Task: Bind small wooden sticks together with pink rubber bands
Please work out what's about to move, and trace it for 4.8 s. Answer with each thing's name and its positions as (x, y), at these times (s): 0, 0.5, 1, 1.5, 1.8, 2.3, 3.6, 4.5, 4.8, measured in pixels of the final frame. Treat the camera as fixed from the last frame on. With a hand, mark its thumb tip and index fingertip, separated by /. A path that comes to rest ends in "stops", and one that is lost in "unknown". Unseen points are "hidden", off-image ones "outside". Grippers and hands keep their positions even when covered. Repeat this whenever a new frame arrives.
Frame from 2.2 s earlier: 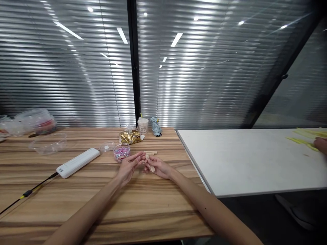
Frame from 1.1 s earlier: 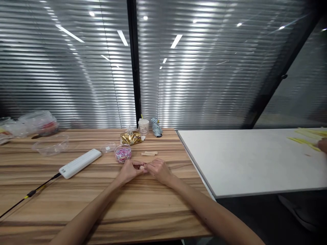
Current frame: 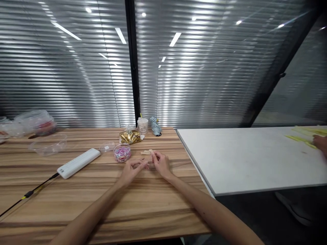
bundle of small wooden sticks: (152, 154) (142, 162) (141, 163) (144, 161) (142, 162) (144, 158) (144, 156) (137, 148) (104, 136)
pink rubber band: (150, 162) (139, 164) (140, 163) (143, 161) (142, 162) (144, 159) hidden hidden hidden
left hand: (147, 163)/(148, 169) (136, 159)/(136, 161) (135, 152)/(139, 159) (136, 152)/(141, 160) (135, 151)/(145, 158) (137, 153)/(143, 158) (140, 157)/(141, 157) (136, 153)/(135, 151) (104, 145)/(101, 143)
right hand: (153, 153)/(150, 157) (147, 165)/(142, 166) (149, 163)/(144, 163) (150, 162)/(145, 161) (147, 164)/(144, 163) (149, 159)/(149, 161) (148, 158)/(148, 154) (153, 154)/(150, 153) (149, 160)/(147, 154)

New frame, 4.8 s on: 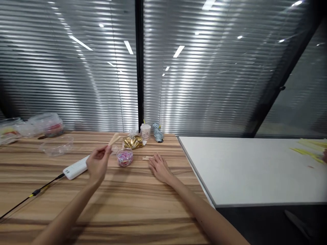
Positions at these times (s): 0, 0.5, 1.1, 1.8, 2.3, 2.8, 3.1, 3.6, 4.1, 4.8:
bundle of small wooden sticks: (113, 140) (67, 156) (11, 174) stops
bundle of small wooden sticks: (148, 158) (149, 158) (150, 163) (151, 166) (151, 168) (149, 165) (151, 170) (145, 167) stops
pink rubber band: hidden hidden hidden hidden (134, 147) (145, 166) (145, 168) (143, 166) stops
right hand: (151, 165)/(149, 159) (152, 165)/(149, 160) (149, 166)/(150, 164) (150, 168)/(146, 164) (149, 168)/(148, 167) (150, 166)/(148, 167) (153, 162)/(149, 161) (149, 167)/(147, 169) (150, 167)/(148, 168) (146, 171)/(144, 168)

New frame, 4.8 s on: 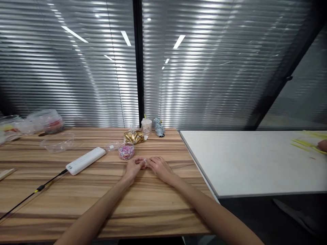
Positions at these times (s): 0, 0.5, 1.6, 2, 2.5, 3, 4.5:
bundle of small wooden sticks: (147, 161) (148, 164) (149, 162) (151, 159) stops
left hand: (148, 161)/(146, 161) (149, 162)/(148, 162) (149, 160)/(146, 163) (151, 161)/(148, 163) (151, 161)/(152, 161) (144, 156)/(148, 155) (139, 153)/(141, 157)
right hand: (148, 166)/(146, 164) (149, 166)/(149, 166) (149, 163)/(145, 162) (151, 161)/(147, 162) stops

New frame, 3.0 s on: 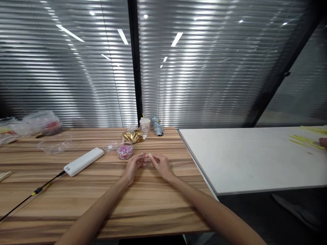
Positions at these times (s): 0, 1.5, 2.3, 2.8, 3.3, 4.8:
bundle of small wooden sticks: (151, 157) (149, 158) (148, 157) (146, 161) (146, 161) (152, 156)
pink rubber band: (146, 157) (142, 158) (145, 160) (146, 162) (147, 164) (152, 159)
left hand: (143, 156)/(146, 154) (137, 152)/(140, 157) (147, 158)/(147, 153) (149, 162)/(150, 156) (150, 165)/(151, 164) (154, 166)/(155, 168)

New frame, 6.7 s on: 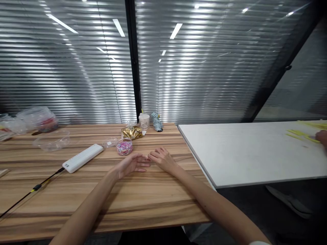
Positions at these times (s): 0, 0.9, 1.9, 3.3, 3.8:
bundle of small wooden sticks: (150, 157) (152, 148) (145, 151) stops
pink rubber band: (148, 159) (147, 151) hidden hidden hidden
left hand: (142, 154)/(147, 159) (143, 151)/(145, 148) (143, 152)/(140, 147) (142, 151)/(142, 151) (142, 150)/(142, 153)
right hand: (151, 158)/(149, 158) (154, 151)/(153, 150) (152, 154)/(148, 152) stops

